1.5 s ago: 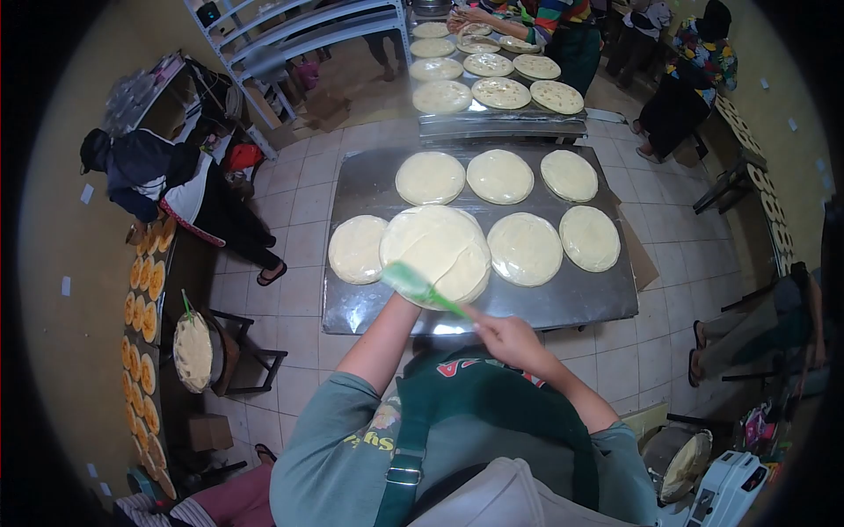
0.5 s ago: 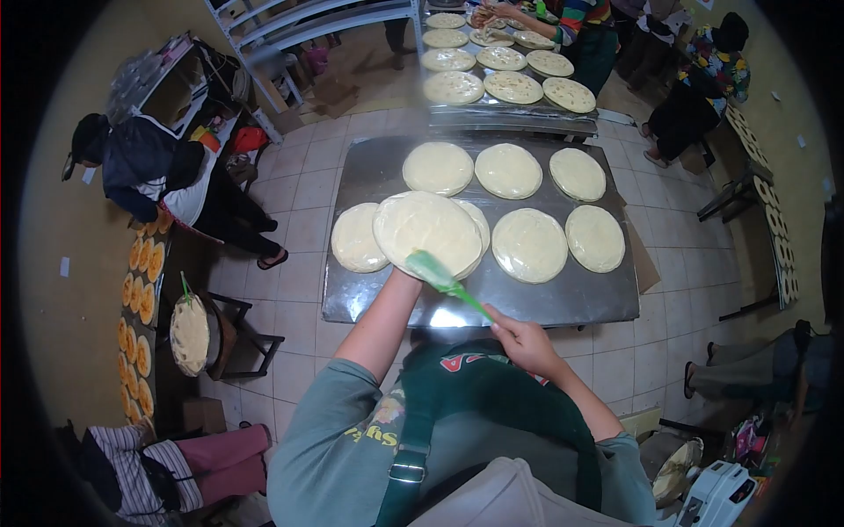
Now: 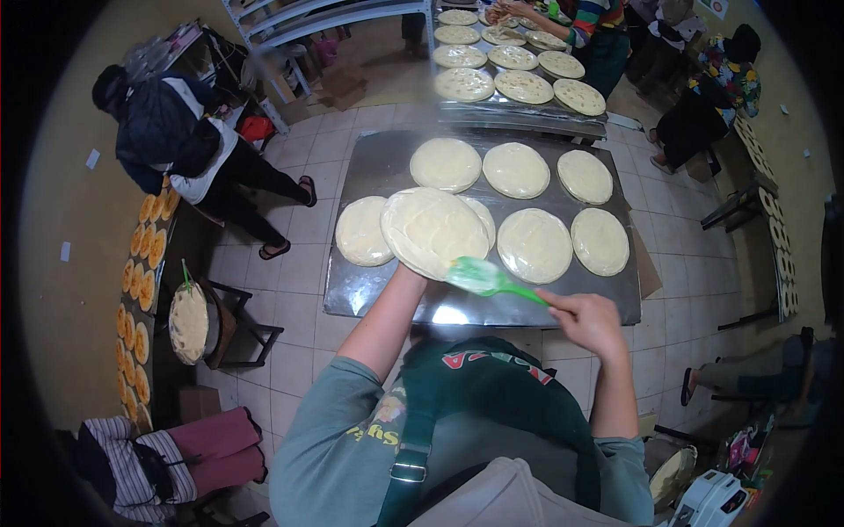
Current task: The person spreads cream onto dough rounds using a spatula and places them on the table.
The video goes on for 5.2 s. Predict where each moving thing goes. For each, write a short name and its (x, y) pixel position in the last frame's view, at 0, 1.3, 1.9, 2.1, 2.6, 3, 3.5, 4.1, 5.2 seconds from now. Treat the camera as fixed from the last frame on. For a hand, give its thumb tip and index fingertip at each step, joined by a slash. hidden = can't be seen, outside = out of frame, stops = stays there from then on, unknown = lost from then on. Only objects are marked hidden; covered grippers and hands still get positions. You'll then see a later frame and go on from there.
green spatula: (501, 283) (424, 223) (438, 160) (401, 165) (378, 169) (376, 209) (370, 139) (401, 188) (356, 252)
cream-covered dough round: (434, 233) hidden hidden hidden hidden hidden (366, 181) (370, 165) (374, 163)
right hand: (552, 309)/(537, 291) (488, 267)/(466, 236) (483, 195)/(469, 172) (450, 187)/(438, 173) (412, 190)/(407, 177) (401, 232)/(402, 225) (392, 152)/(393, 148) (429, 198)/(425, 192) (391, 256)/(377, 248)

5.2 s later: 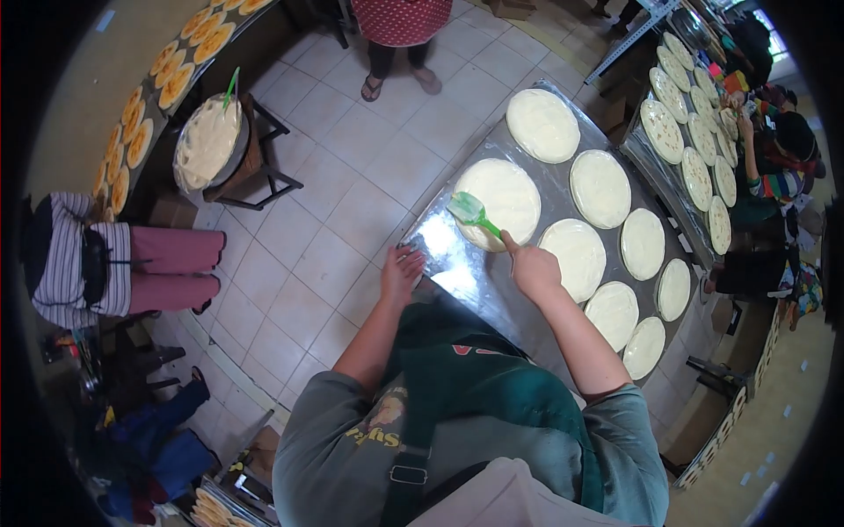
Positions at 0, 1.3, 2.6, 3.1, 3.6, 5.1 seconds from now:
green spatula: (483, 221) (554, 227) (526, 276) (537, 282) (546, 303) (601, 24)
left hand: (387, 246)/(404, 249) (330, 330)/(343, 332) (282, 233)/(283, 235) (378, 186)/(376, 186) (436, 142)/(431, 145) (405, 36)/(400, 40)
right hand: (520, 258)/(506, 234) (566, 260)/(564, 243) (490, 304)/(485, 309) (501, 305)/(496, 311) (501, 311)/(498, 315) (575, 33)/(574, 39)

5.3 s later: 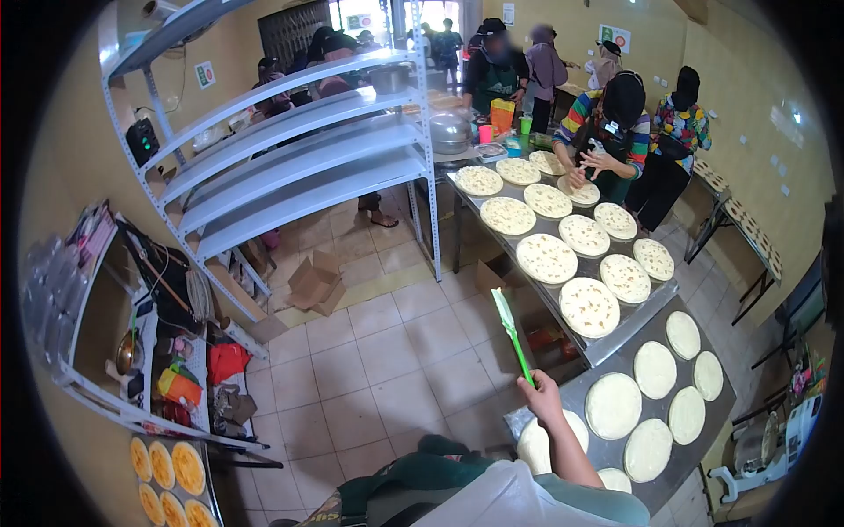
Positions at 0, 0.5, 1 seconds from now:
green spatula: (512, 332) (489, 219) (473, 161)
left hand: (347, 464)/(344, 463) (315, 385)/(312, 385) (327, 196)/(326, 191)
right hand: (519, 378)/(521, 381) (488, 257)/(489, 249) (479, 183)/(478, 182)

